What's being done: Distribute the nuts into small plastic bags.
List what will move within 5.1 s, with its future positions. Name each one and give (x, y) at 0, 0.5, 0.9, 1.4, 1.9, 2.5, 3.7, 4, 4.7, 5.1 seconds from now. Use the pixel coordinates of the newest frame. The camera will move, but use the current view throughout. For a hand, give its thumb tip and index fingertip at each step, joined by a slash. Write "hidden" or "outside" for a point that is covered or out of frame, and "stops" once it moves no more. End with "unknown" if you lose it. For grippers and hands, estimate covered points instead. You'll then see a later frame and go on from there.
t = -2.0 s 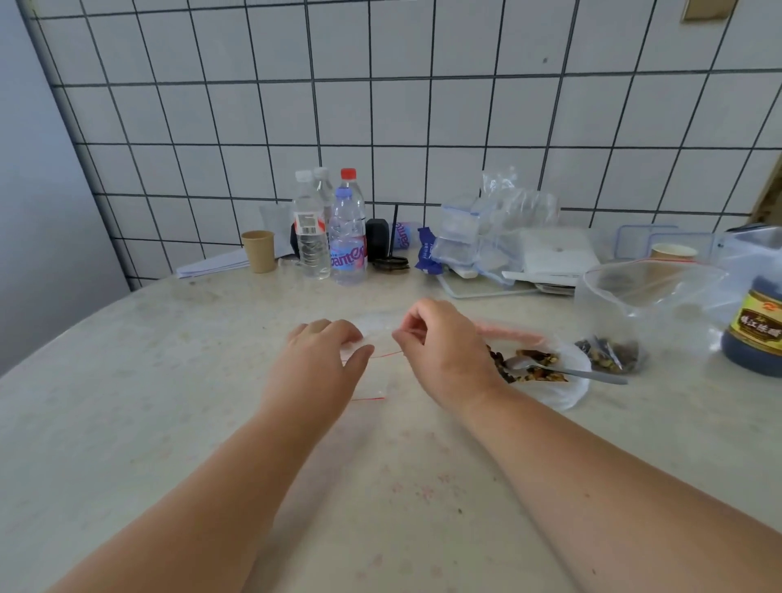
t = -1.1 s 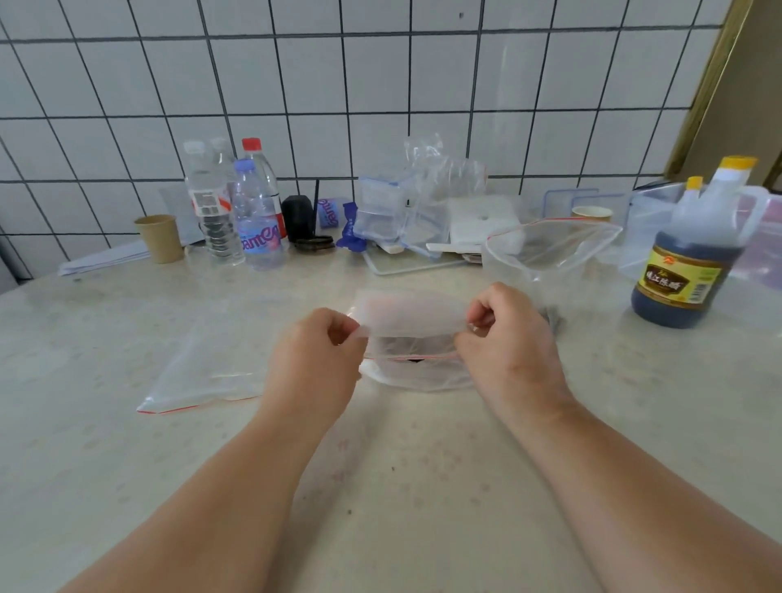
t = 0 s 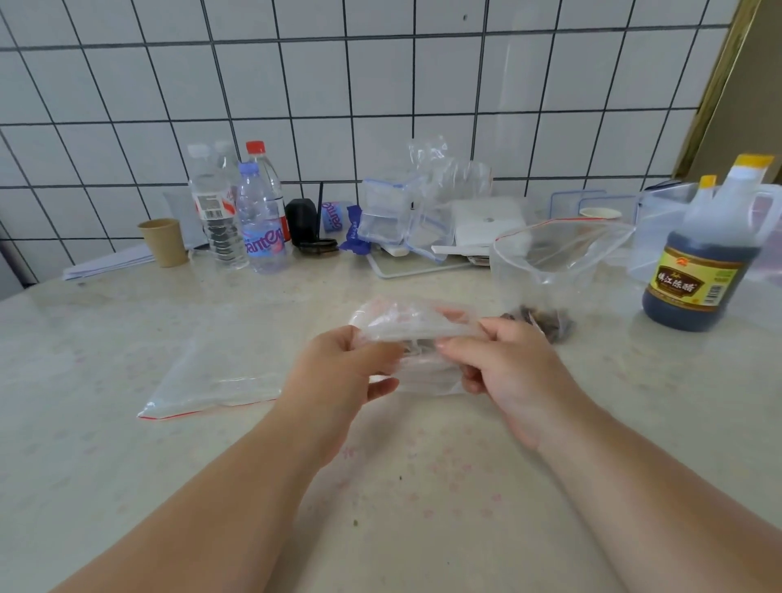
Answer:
small clear zip bag: (413, 335) (426, 331) (411, 336) (413, 347) (426, 330) (414, 341) (420, 374) (407, 392) (401, 409) (406, 410)
left hand: (399, 352)/(398, 349) (394, 331)/(400, 331) (364, 324)/(383, 320) (371, 342)/(363, 351) (382, 333)/(382, 337) (359, 343)/(357, 338) (393, 349)/(369, 383) (363, 362)/(358, 370) (362, 369)/(371, 371) (377, 367)/(376, 381)
right hand: (437, 343)/(452, 354) (476, 325)/(491, 319) (465, 325)/(456, 330) (441, 342)/(472, 359) (461, 331)/(468, 325) (437, 355)/(453, 370) (438, 352)/(445, 317) (438, 369)/(434, 356) (473, 318)/(472, 335) (497, 343)/(493, 324)

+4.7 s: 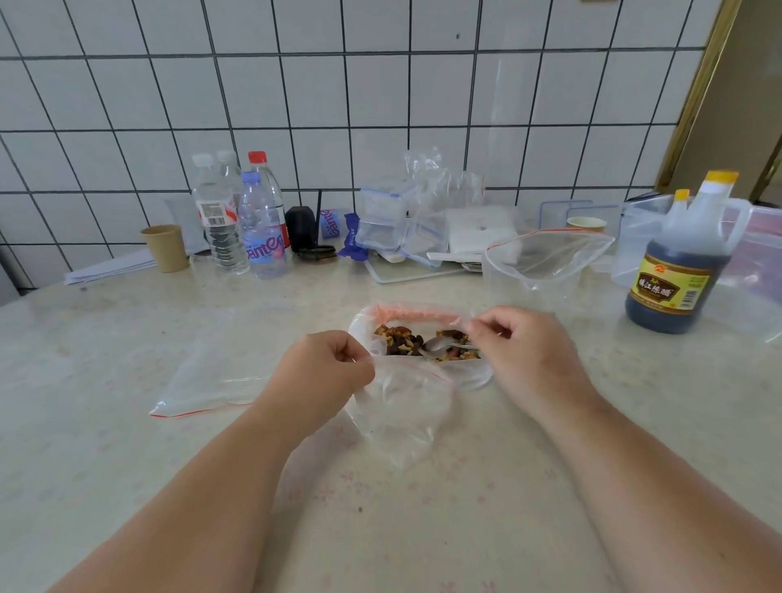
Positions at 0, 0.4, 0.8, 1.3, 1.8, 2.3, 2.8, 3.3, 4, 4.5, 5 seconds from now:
metal spoon: (457, 346) (472, 348) (465, 333) (456, 320) (454, 338) (458, 335) (447, 351) (462, 314) (465, 333) (458, 341) (460, 333)
left hand: (364, 369)/(373, 370) (378, 367)/(377, 380) (370, 371)/(352, 386) (387, 360)/(379, 374) (383, 363)/(375, 378) (379, 360)/(371, 379) stops
right hand: (468, 321)/(466, 337) (490, 344)/(486, 326) (484, 328)/(483, 338) (477, 303)/(463, 316) (486, 322)/(470, 329) (494, 324)/(483, 324) (476, 310)/(464, 326) (497, 294)/(484, 298) (496, 305)/(483, 318) (488, 329)/(476, 333) (493, 312)/(481, 319)

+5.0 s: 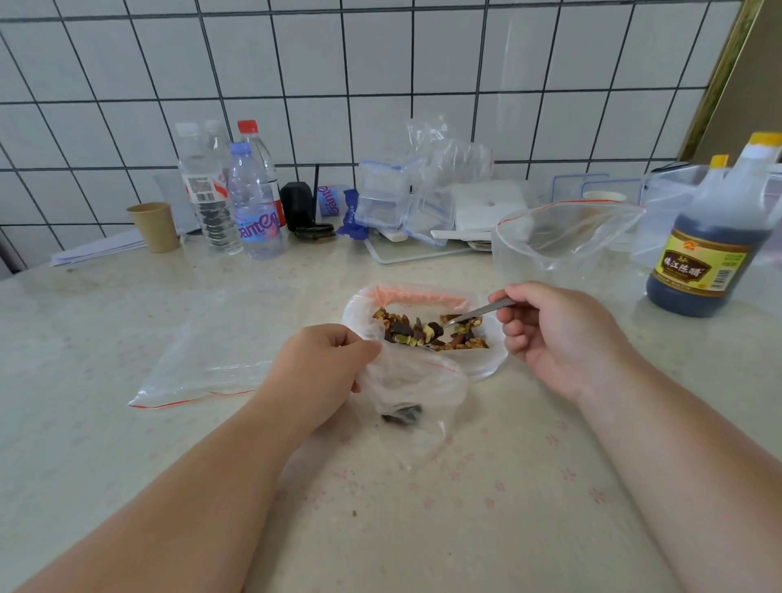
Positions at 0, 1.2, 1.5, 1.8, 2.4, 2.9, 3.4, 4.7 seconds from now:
metal spoon: (467, 317) (457, 311) (460, 323) (461, 327) (458, 323) (464, 301) (447, 315) (456, 323)
right hand: (503, 293)/(490, 301) (480, 287)/(469, 301) (488, 292)/(475, 307) (491, 308)/(480, 316) (497, 287)/(486, 299) (511, 266)/(491, 273) (468, 295)/(458, 305) (495, 294)/(485, 304)

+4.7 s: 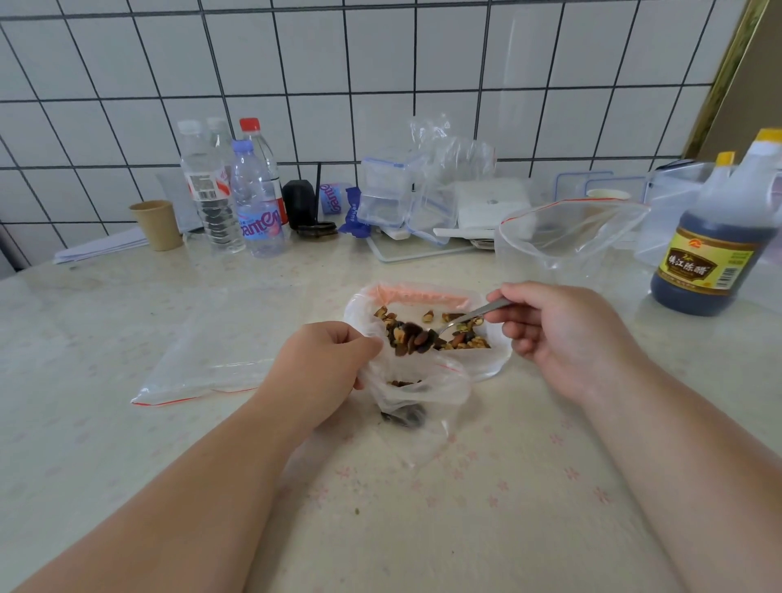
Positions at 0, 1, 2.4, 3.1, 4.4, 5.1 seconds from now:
metal spoon: (459, 322) (481, 309) (462, 316) (458, 309) (461, 310) (463, 303)
right hand: (499, 292)/(488, 302) (510, 273)/(492, 280) (502, 281)/(489, 294) (487, 286)/(472, 299) (507, 289)/(493, 297) (512, 264)/(490, 277)

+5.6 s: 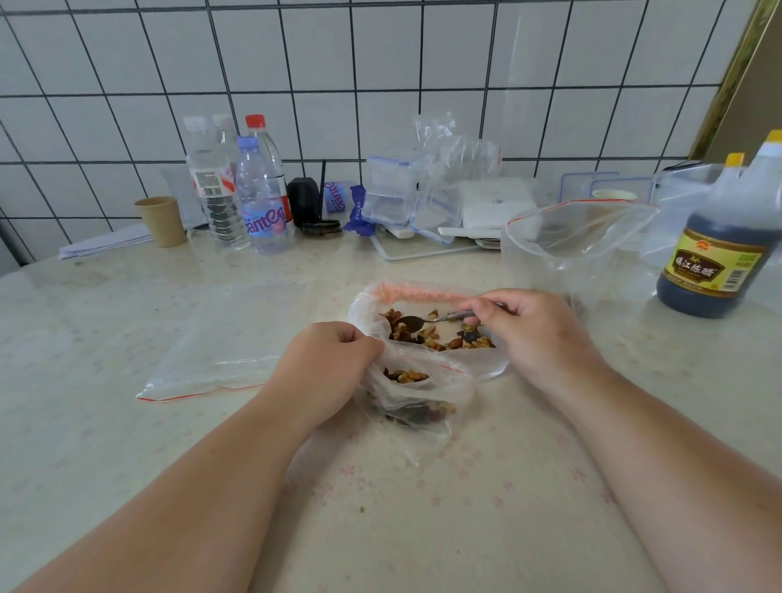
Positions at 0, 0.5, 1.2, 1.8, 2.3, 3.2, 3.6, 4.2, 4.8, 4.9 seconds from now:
metal spoon: (447, 318) (453, 330) (465, 312) (441, 335) (474, 308) (469, 320) (452, 331) (453, 331) (441, 314) (436, 318)
right hand: (473, 296)/(457, 303) (479, 300)/(464, 309) (509, 292)/(497, 300) (468, 305)/(453, 310) (494, 285)/(485, 297) (502, 303)/(493, 308) (488, 295)/(476, 307) (487, 293)/(471, 306) (451, 314)/(441, 302) (453, 310)/(441, 310)

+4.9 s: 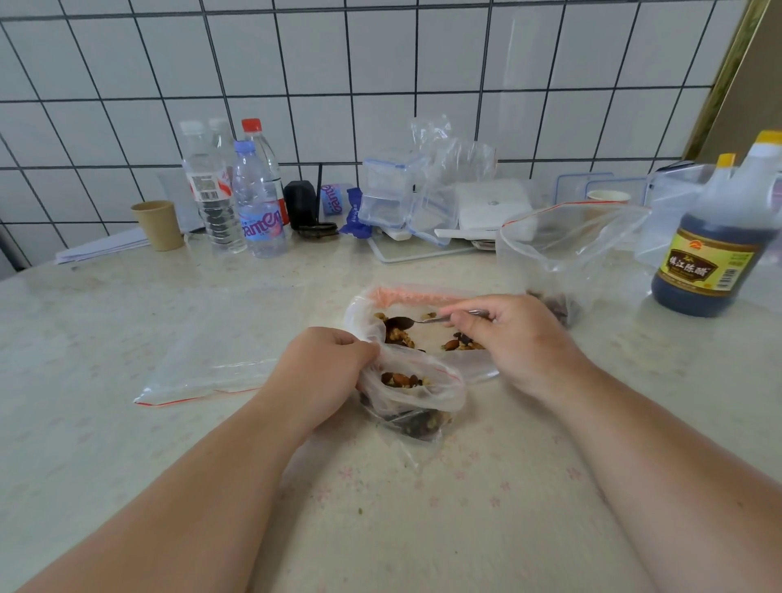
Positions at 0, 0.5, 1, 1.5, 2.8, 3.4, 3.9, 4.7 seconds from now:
metal spoon: (433, 319) (454, 333) (464, 313) (441, 347) (449, 333) (459, 318) (448, 337) (471, 306)
right hand: (449, 312)/(437, 312) (473, 310)/(462, 320) (505, 298)/(490, 304) (459, 311)/(448, 325) (473, 306)/(459, 318) (501, 301)/(485, 306) (476, 299)/(463, 317) (497, 286)/(484, 295)

